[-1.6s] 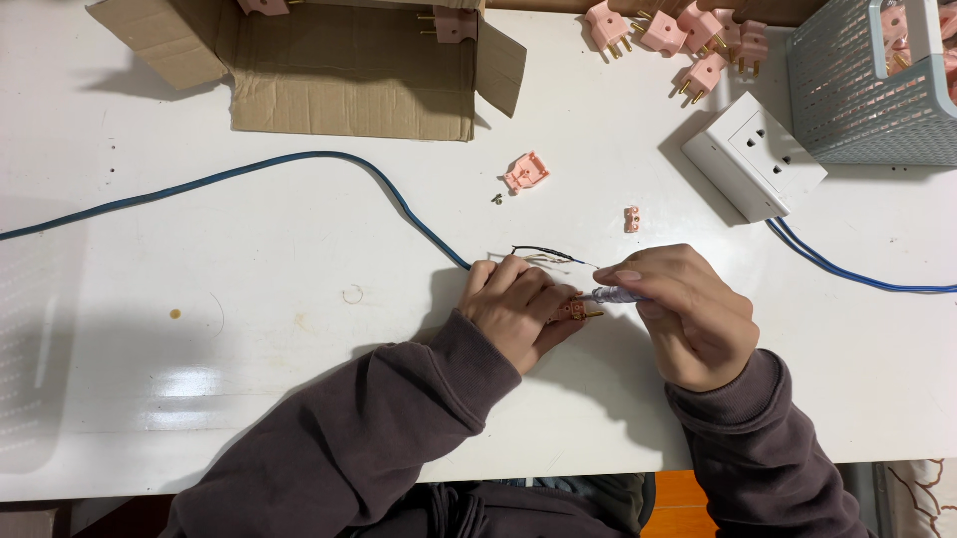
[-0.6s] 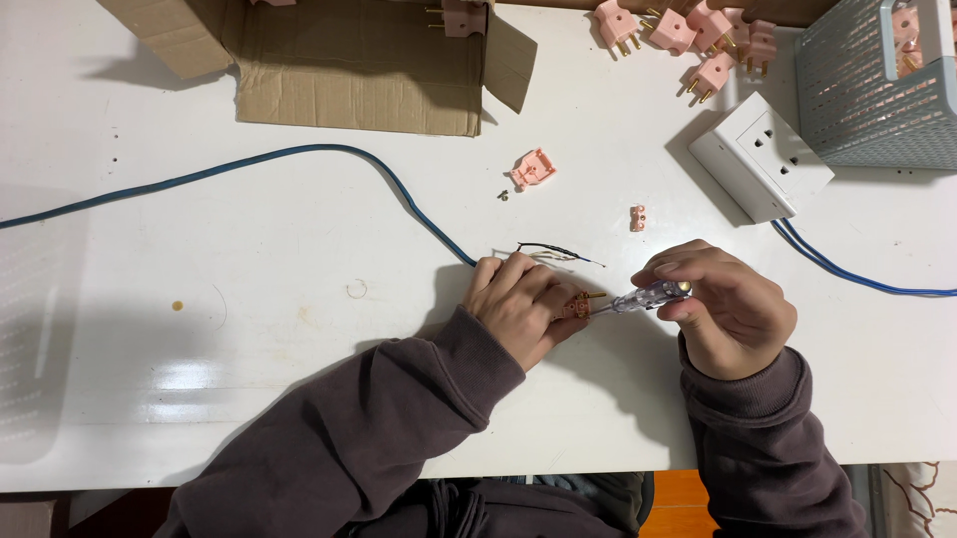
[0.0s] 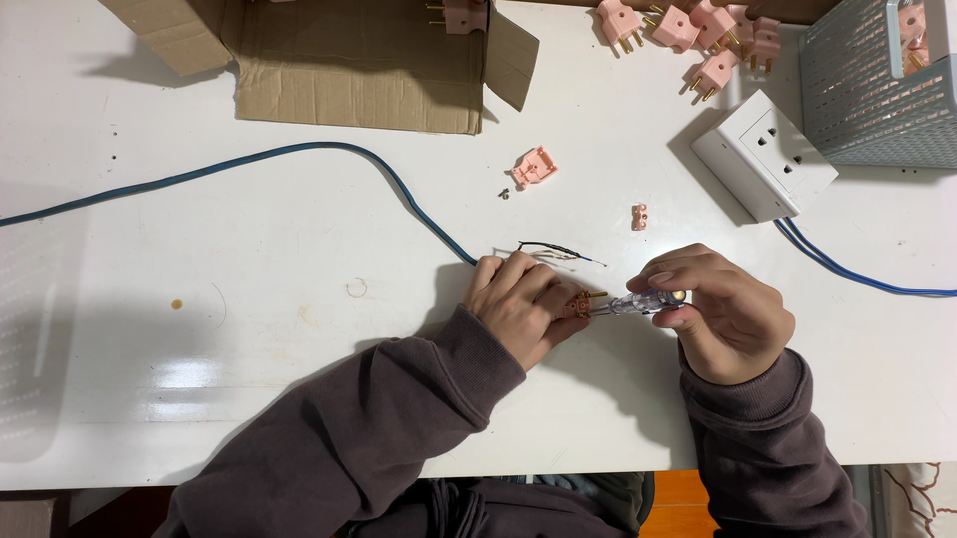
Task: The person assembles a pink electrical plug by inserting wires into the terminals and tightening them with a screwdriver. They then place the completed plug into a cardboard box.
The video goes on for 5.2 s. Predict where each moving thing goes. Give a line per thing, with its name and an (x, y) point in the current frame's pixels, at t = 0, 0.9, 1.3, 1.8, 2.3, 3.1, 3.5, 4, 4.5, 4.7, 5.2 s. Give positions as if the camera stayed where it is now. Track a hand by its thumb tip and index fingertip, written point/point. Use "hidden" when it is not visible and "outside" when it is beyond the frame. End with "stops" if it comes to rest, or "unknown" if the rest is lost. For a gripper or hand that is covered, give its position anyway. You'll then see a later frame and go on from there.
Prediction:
clear-handled screwdriver: (637, 303) (631, 317) (628, 320) (626, 321) (630, 319) (635, 322) (630, 315) (636, 322) (651, 317) (805, 245) (697, 203)
right hand: (663, 312)/(663, 284) (638, 341)/(655, 324) (663, 331)/(656, 322) (664, 337)/(652, 329) (648, 332)/(652, 329) (629, 345)/(693, 328) (676, 330)/(634, 306) (628, 365)/(652, 326) (674, 342)/(716, 314) (822, 240)/(828, 244) (647, 227)/(648, 206)

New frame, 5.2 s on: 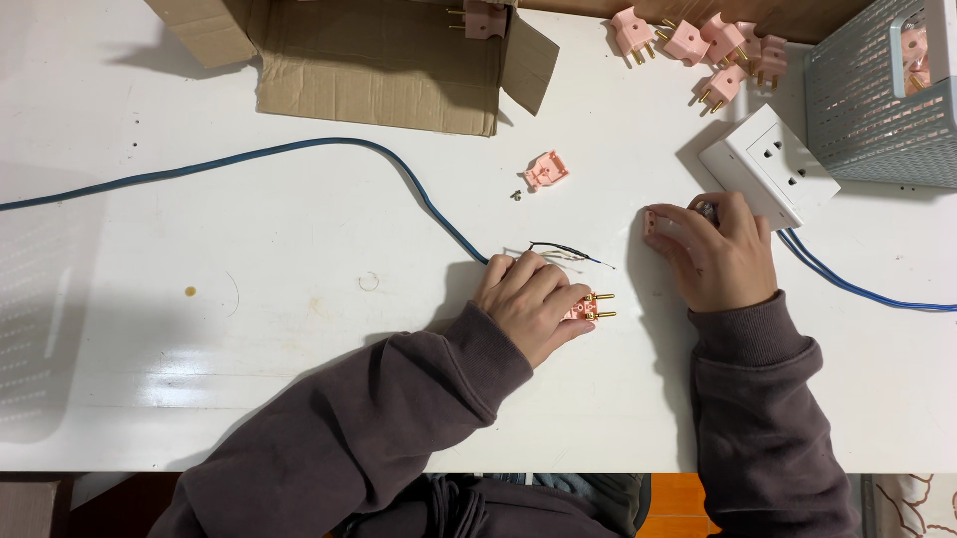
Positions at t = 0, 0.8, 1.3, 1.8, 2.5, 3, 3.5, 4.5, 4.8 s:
clear-handled screwdriver: (703, 211) (648, 268) (639, 268) (772, 251) (669, 287) (660, 295) (659, 255) (668, 197) (672, 199)
pink plug body with brass pins: (583, 306) (578, 303) (576, 302) (579, 305) (583, 301) (583, 302) (588, 263) (595, 218) (594, 221)
small pink retaining clip: (650, 223) (585, 303) (583, 303) (587, 304) (590, 300) (590, 301) (595, 263) (604, 217) (604, 220)
blue cable with stripped ends: (344, 140) (344, 140) (344, 140) (344, 140) (344, 140) (344, 140) (347, 143) (366, 146) (369, 145)
left hand: (594, 319)/(575, 299) (567, 316)/(584, 279) (571, 318)/(584, 278) (599, 317)/(579, 286) (589, 305)/(569, 299) (589, 309)/(566, 301) (591, 276)/(571, 264) (601, 237)/(593, 212) (600, 238)/(592, 211)
right hand: (654, 233)/(655, 212) (595, 317)/(596, 289) (588, 317)/(588, 284) (833, 252)/(823, 237) (693, 298)/(705, 269) (680, 306)/(698, 283) (712, 269)/(679, 229) (710, 204)/(692, 177) (703, 199)/(717, 190)

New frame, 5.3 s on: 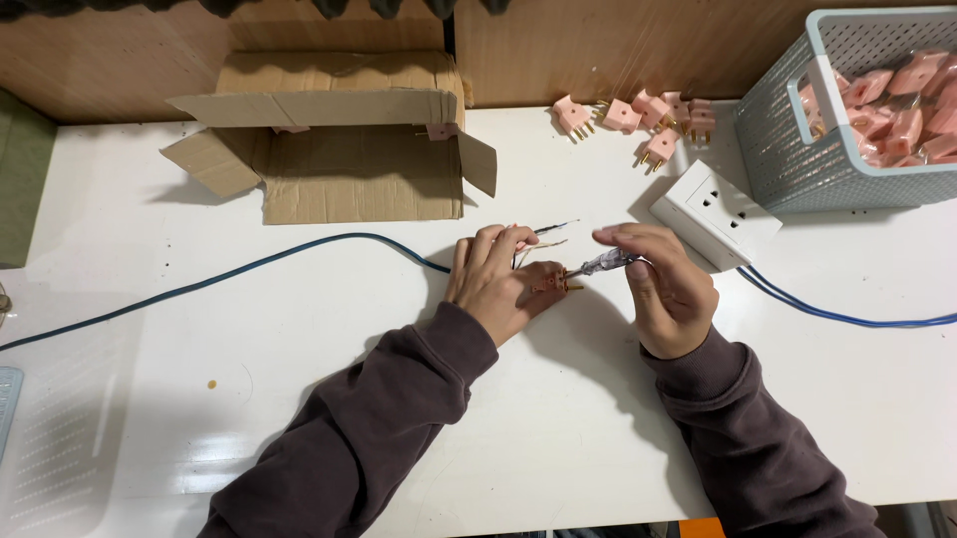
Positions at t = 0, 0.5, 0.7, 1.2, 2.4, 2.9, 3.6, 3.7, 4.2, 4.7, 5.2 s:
clear-handled screwdriver: (604, 262) (616, 264) (619, 268) (629, 263) (622, 222) (621, 224) (640, 219) stops
pink plug cover: hidden hidden hidden hidden (515, 244) (516, 250) (565, 280) (569, 276) (531, 281) (530, 282) (546, 293)
blue cable with stripped ends: (359, 235) (367, 235) (372, 236) (381, 238) (364, 236) stops
left hand: (567, 294)/(553, 272) (565, 298)/(557, 270) (563, 297)/(559, 271) (562, 297)/(560, 273) (520, 263)/(501, 244) (516, 248)/(506, 233) (557, 288)/(564, 273) (559, 292)/(566, 286) (562, 294)/(548, 247) (532, 295)/(524, 278) (540, 300)/(522, 296)
right hand: (631, 261)/(616, 244) (609, 265)/(653, 253) (604, 275)/(652, 264) (601, 267)/(649, 254) (626, 249)/(637, 227) (629, 233)/(640, 217) (582, 292)/(581, 268) (580, 292)/(582, 269) (571, 290)/(573, 265) (576, 288)/(575, 266) (566, 309)/(571, 265)

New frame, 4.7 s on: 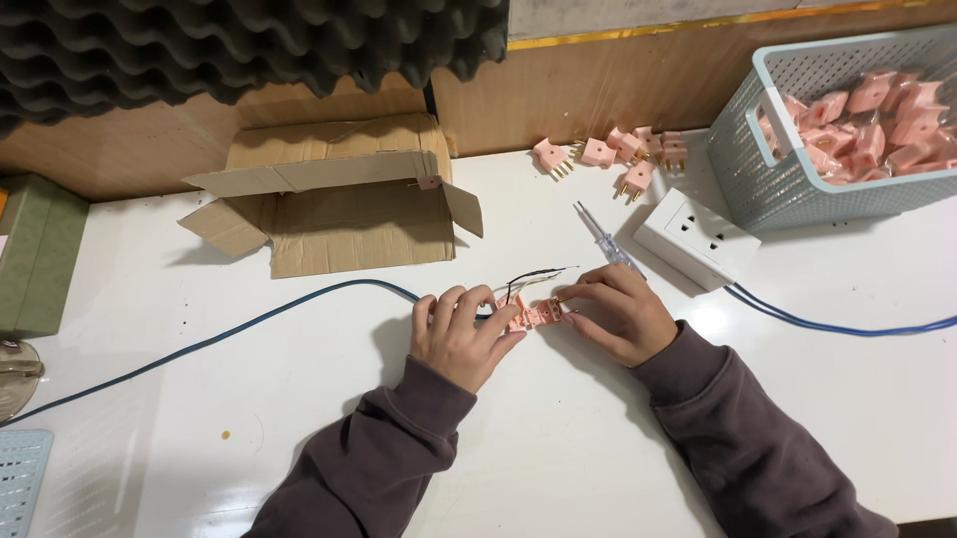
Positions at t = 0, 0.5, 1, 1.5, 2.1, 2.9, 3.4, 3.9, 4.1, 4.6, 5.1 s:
pink plug cover: (517, 314) (532, 324) (558, 301) (549, 307) (536, 315) (541, 318) stops
left hand: (520, 327)/(510, 311) (527, 331)/(510, 328) (546, 337)/(524, 308) (538, 334)/(524, 311) (536, 335)/(527, 305) (451, 279)/(455, 260) (480, 305)/(481, 295) (481, 307)/(479, 306) (486, 310)/(478, 310) (493, 311)/(480, 305) (530, 316)/(516, 304)
right hand: (562, 317)/(559, 296) (551, 338)/(553, 296) (555, 320)/(556, 282) (548, 326)/(543, 312) (550, 330)/(542, 311) (552, 333)/(547, 314) (553, 331)/(550, 302) (554, 332)/(549, 304) (555, 332)/(549, 304) (554, 331)/(549, 303) (549, 339)/(549, 308)

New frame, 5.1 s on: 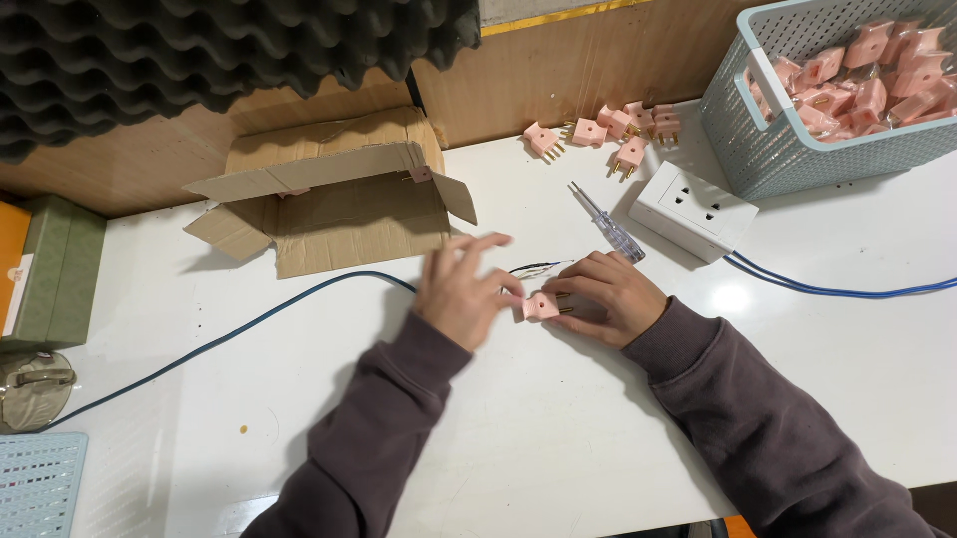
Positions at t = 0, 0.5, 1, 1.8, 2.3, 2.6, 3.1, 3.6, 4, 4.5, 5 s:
small dark screw: hidden hidden hidden hidden (479, 295) (488, 290) (526, 287) (568, 284) (572, 277) (544, 309) hidden
left hand: (526, 299)/(512, 287) (546, 310)/(532, 304) (530, 317)/(532, 308) (527, 329)/(520, 289) (479, 292)/(470, 292) (491, 289)/(486, 287) (537, 327)/(515, 316) (538, 336)/(538, 311) (538, 316)/(541, 307) (504, 298)/(525, 291) (536, 313)/(537, 291)
right hand: (547, 321)/(545, 290) (546, 325)/(546, 295) (544, 327)/(544, 295) (546, 327)/(545, 294) (546, 327)/(545, 291) (565, 299)/(561, 288) (542, 328)/(539, 326) (577, 286)/(578, 283) (582, 281)/(581, 278) (554, 312)/(556, 309) (553, 307)/(556, 304)

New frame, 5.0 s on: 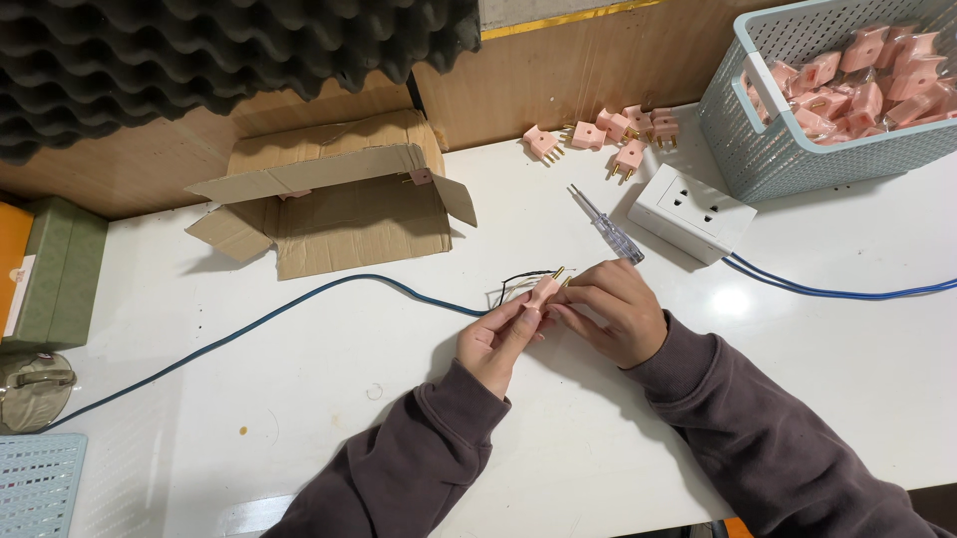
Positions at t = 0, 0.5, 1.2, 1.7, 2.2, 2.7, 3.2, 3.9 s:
clear-handled screwdriver: (606, 227) (606, 227) (606, 227) (610, 230) (589, 288) (622, 256) (626, 249) (482, 231)
pink plug body with brass pins: (543, 291) (541, 292) (549, 295) (532, 289) (508, 281) (485, 270) (462, 264) (430, 261)
pink plug cover: (544, 294) (542, 295) (550, 298) (534, 292) (509, 284) (487, 273) (464, 267) (433, 264)
left hand: (537, 310)/(538, 289) (530, 310)/(533, 291) (531, 315)/(537, 296) (513, 302)/(524, 287) (493, 296)/(495, 278) (471, 288)/(473, 271) (449, 276)/(451, 260) (418, 275)/(418, 253)
right hand: (554, 304)/(557, 302) (553, 303)/(553, 300) (552, 308)/(580, 279) (623, 248)/(632, 236) (610, 301)/(614, 280) (650, 265)/(640, 254) (655, 247)/(644, 236) (475, 265)/(482, 256)

